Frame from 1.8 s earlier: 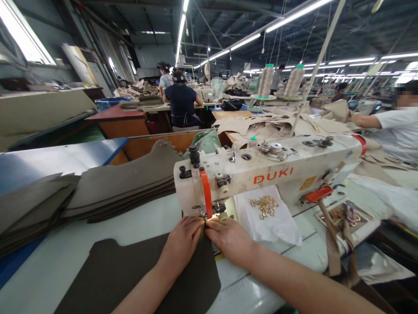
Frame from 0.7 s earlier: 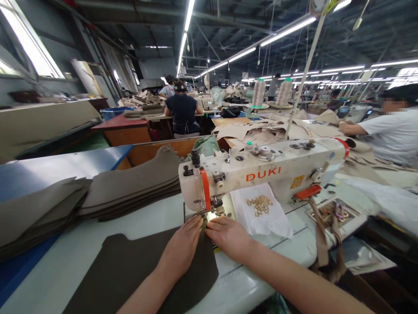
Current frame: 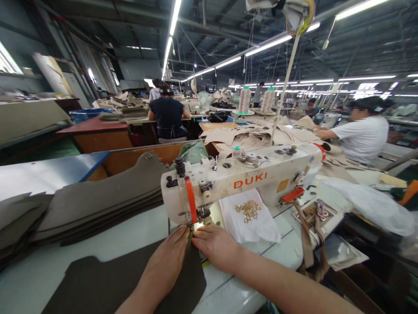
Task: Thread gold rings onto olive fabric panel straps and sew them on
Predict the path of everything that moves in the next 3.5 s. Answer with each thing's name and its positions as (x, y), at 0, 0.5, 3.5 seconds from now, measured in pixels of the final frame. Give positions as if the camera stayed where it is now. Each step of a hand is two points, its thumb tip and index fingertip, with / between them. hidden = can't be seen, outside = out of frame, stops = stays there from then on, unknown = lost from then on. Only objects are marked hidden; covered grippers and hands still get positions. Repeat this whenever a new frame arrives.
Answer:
olive fabric panel: (127, 286) (118, 300) hidden
right hand: (194, 249)/(195, 248) (195, 250)/(195, 248) (179, 312)/(160, 310)

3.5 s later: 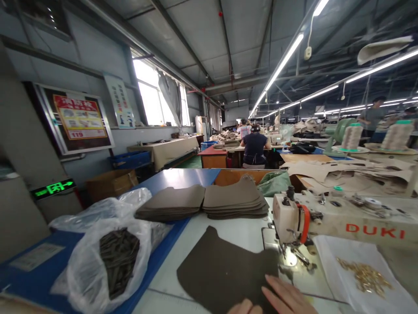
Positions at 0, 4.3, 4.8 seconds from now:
olive fabric panel: (229, 272) (239, 256) (240, 268)
short olive strap: hidden (255, 258) (304, 286)
gold ring: hidden (359, 282) (323, 289)
right hand: (278, 309)/(265, 291) (368, 287)/(359, 284) (326, 287)/(319, 287)

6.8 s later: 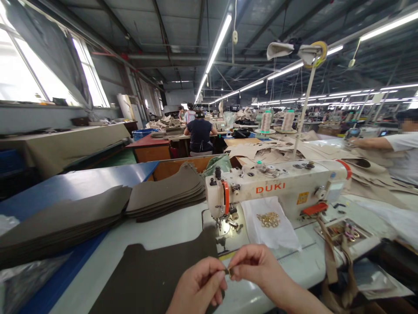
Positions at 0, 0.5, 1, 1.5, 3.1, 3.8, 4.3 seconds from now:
olive fabric panel: (155, 277) (155, 277) (155, 277) (155, 277) (155, 277) (157, 283) (156, 293)
short olive strap: (227, 271) (220, 276) (217, 277) (216, 284) (221, 275) (223, 258) (214, 246)
gold ring: (231, 272) (224, 276) (222, 273) (219, 277) (224, 275) (228, 258) (217, 245)
left hand: (227, 273)/(225, 280) (224, 270)/(218, 276) (223, 273)/(218, 278) (227, 282)/(217, 282) (215, 278)/(215, 278) (209, 249)/(210, 236) (209, 256)/(211, 244)
right hand: (232, 274)/(230, 269) (225, 280)/(223, 274) (222, 275)/(223, 271) (220, 281)/(222, 279) (222, 278)/(223, 277) (227, 261)/(228, 262) (215, 247)/(215, 249)

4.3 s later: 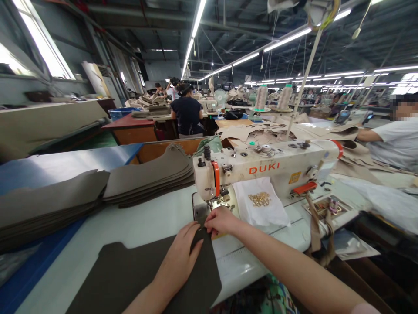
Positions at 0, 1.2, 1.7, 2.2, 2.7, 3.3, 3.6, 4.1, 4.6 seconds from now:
olive fabric panel: (142, 277) (143, 277) (144, 276) (145, 275) (144, 273) (145, 273) (145, 273) (152, 261) (162, 239)
short olive strap: (204, 227) (206, 226) (208, 226) (208, 230) (206, 228) (206, 228) (206, 227) (208, 220) (211, 209)
left hand: (199, 237)/(201, 226) (202, 226)/(206, 230) (202, 226)/(206, 230) (203, 225)/(206, 230) (203, 226)/(207, 232) (204, 226)/(207, 231) (203, 226)/(208, 230) (205, 220)/(209, 223) (210, 209)/(213, 213)
right hand: (205, 228)/(205, 230) (212, 228)/(209, 231) (211, 229)/(210, 232) (219, 251)/(217, 248) (208, 246)/(208, 245) (209, 244)/(207, 241) (209, 239)/(207, 237) (211, 233)/(211, 233) (214, 222)/(214, 222)

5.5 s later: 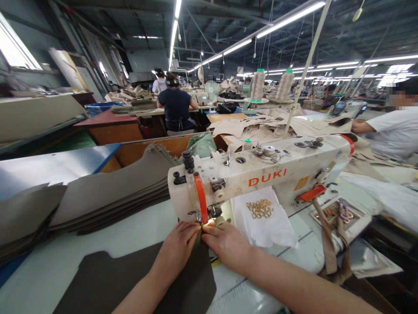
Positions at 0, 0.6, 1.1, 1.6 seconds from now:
olive fabric panel: (132, 283) (128, 296) (133, 275) (135, 274)
left hand: (196, 230)/(203, 231) (191, 244)/(202, 233) (189, 243)/(201, 233) (189, 241)/(201, 230)
right hand: (205, 243)/(205, 243) (204, 253)/(204, 250) (203, 248)/(207, 248) (202, 245)/(205, 244)

